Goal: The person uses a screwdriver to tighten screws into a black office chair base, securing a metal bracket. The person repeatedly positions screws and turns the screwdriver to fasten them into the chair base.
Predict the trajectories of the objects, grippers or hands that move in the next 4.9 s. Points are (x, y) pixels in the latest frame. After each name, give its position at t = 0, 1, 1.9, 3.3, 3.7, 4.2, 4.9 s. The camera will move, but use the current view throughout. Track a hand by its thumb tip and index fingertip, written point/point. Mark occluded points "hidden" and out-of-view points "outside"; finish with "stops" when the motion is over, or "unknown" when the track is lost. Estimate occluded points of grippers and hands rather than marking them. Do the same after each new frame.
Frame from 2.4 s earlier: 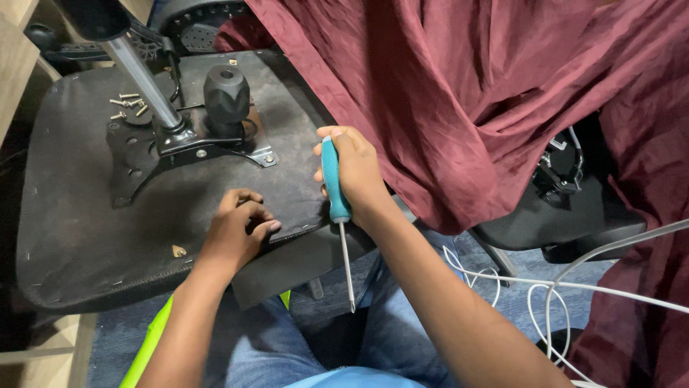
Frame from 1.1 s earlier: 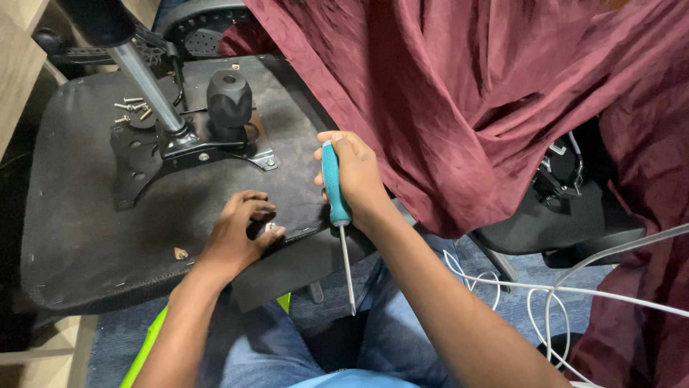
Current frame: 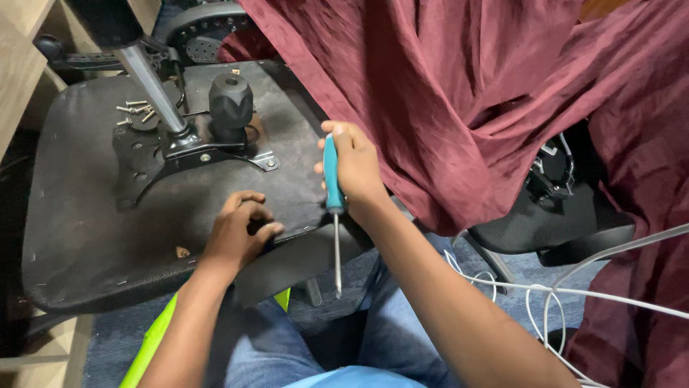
teal-handled screwdriver: (335, 207) (275, 166) (263, 161) (254, 175) (241, 165) (259, 160) (267, 156)
left hand: (275, 230)/(269, 218) (272, 229)/(274, 218) (271, 227)/(273, 220) (253, 223)/(253, 198) (245, 186)/(243, 159) (256, 210)/(243, 159) (285, 210)/(251, 150)
right hand: (337, 129)/(324, 128) (266, 169)/(269, 104) (254, 175)/(247, 115) (230, 181)/(225, 132) (222, 181)/(215, 125) (246, 170)/(248, 105) (242, 170)/(258, 100)

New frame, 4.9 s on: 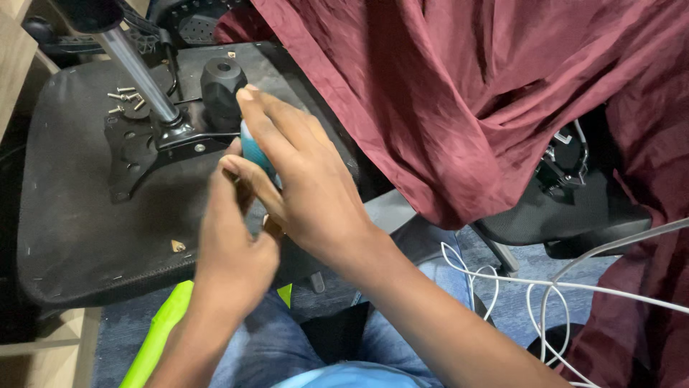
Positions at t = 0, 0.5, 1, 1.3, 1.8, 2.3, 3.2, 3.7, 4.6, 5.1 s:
teal-handled screwdriver: (254, 151) (251, 176) (248, 200) (243, 182) (234, 149) (222, 152) (241, 170) (271, 161) (349, 168) (348, 172)
left hand: (277, 207)/(238, 143) (293, 207)/(238, 131) (277, 196)/(263, 145) (256, 185)/(257, 167) (268, 178)/(245, 140) (269, 185)/(242, 157) (259, 202)/(244, 172) (274, 208)/(268, 180) (284, 224)/(271, 214) (296, 220)/(269, 213)
right hand: (225, 168)/(238, 90) (228, 156)/(224, 101) (228, 154)/(227, 86) (216, 157)/(221, 87) (230, 168)/(214, 109) (224, 178)/(201, 116) (216, 186)/(207, 147) (259, 167)/(257, 112) (374, 123)/(389, 98) (368, 126)/(378, 105)

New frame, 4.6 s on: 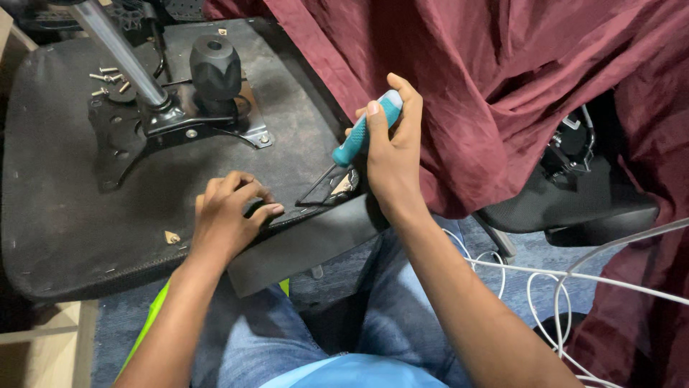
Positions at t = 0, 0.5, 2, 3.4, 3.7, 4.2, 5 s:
right hand: (373, 106)/(388, 78) (366, 108)/(376, 85) (362, 112)/(373, 89) (356, 115)/(366, 90) (356, 114)/(365, 90) (356, 114)/(366, 89) (352, 118)/(362, 92)

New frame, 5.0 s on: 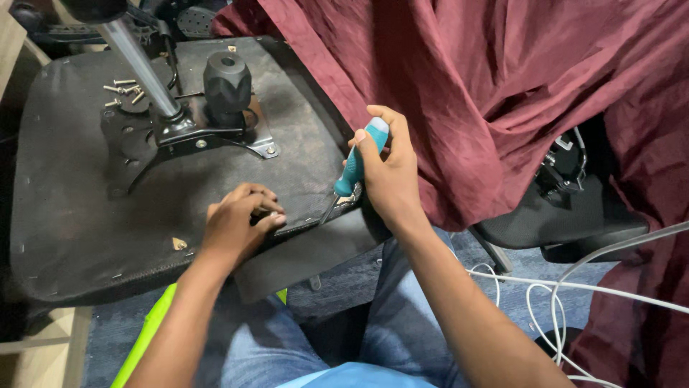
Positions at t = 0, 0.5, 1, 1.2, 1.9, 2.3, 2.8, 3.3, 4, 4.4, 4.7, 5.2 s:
teal-handled screwdriver: (351, 175) (350, 174) (350, 175) (349, 175) (347, 177) (346, 177) (344, 178) (343, 179) (342, 180) (340, 181) (340, 180) (328, 152)
right hand: (358, 135)/(368, 111) (355, 136)/(365, 112) (354, 136)/(364, 113) (353, 137)/(363, 112) (348, 140)/(357, 116) (346, 142)/(354, 117) (343, 143)/(351, 120) (341, 145)/(349, 122) (339, 147)/(347, 124) (337, 147)/(346, 122) (338, 149)/(347, 126) (315, 107)/(330, 80)

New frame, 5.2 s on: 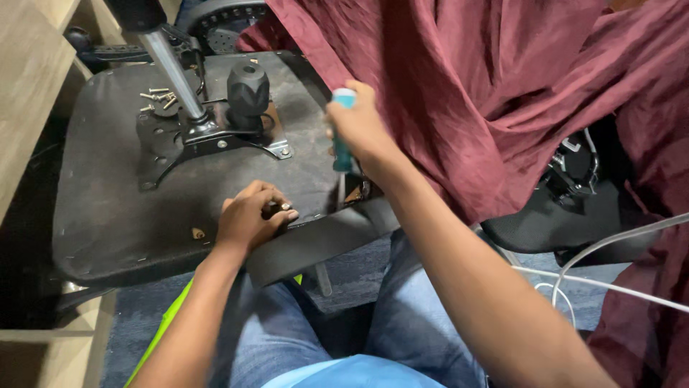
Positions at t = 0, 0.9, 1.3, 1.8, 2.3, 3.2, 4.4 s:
teal-handled screwdriver: (342, 154) (300, 148) stops
left hand: (293, 217)/(283, 208) (265, 208)/(268, 186) stops
right hand: (332, 112)/(347, 89) (279, 206)/(298, 195) (284, 218)/(278, 205) (286, 216)/(296, 205) (284, 215)/(289, 207) (282, 220)/(295, 206) (282, 214)/(285, 210)

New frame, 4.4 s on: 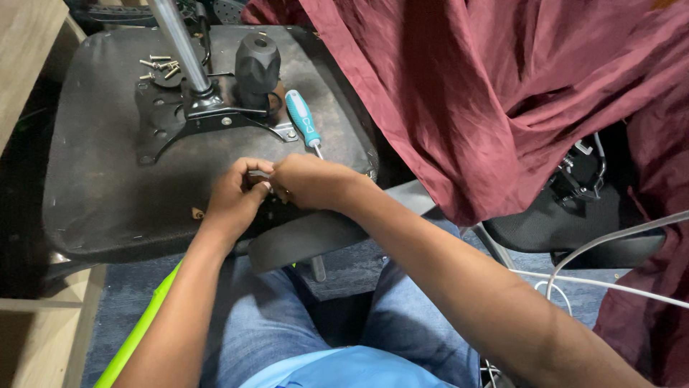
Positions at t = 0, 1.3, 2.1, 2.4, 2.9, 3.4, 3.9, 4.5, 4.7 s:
teal-handled screwdriver: (308, 128) (308, 128) (309, 127) (361, 103) (383, 109) (409, 126) (398, 122) (381, 105) (375, 109)
left hand: (269, 186)/(271, 169) (275, 179)/(275, 173) (228, 165)/(211, 148) (223, 168)/(222, 161) (290, 165)/(287, 155) (361, 189)/(364, 177) (361, 181)/(367, 177) stops
right hand: (287, 195)/(290, 191) (263, 162)/(288, 189) (303, 134)/(321, 108) (349, 74)/(348, 72) (387, 83)/(410, 77) (401, 127)/(449, 76) (385, 122)/(422, 74) (368, 91)/(382, 64) (362, 95)/(369, 63)

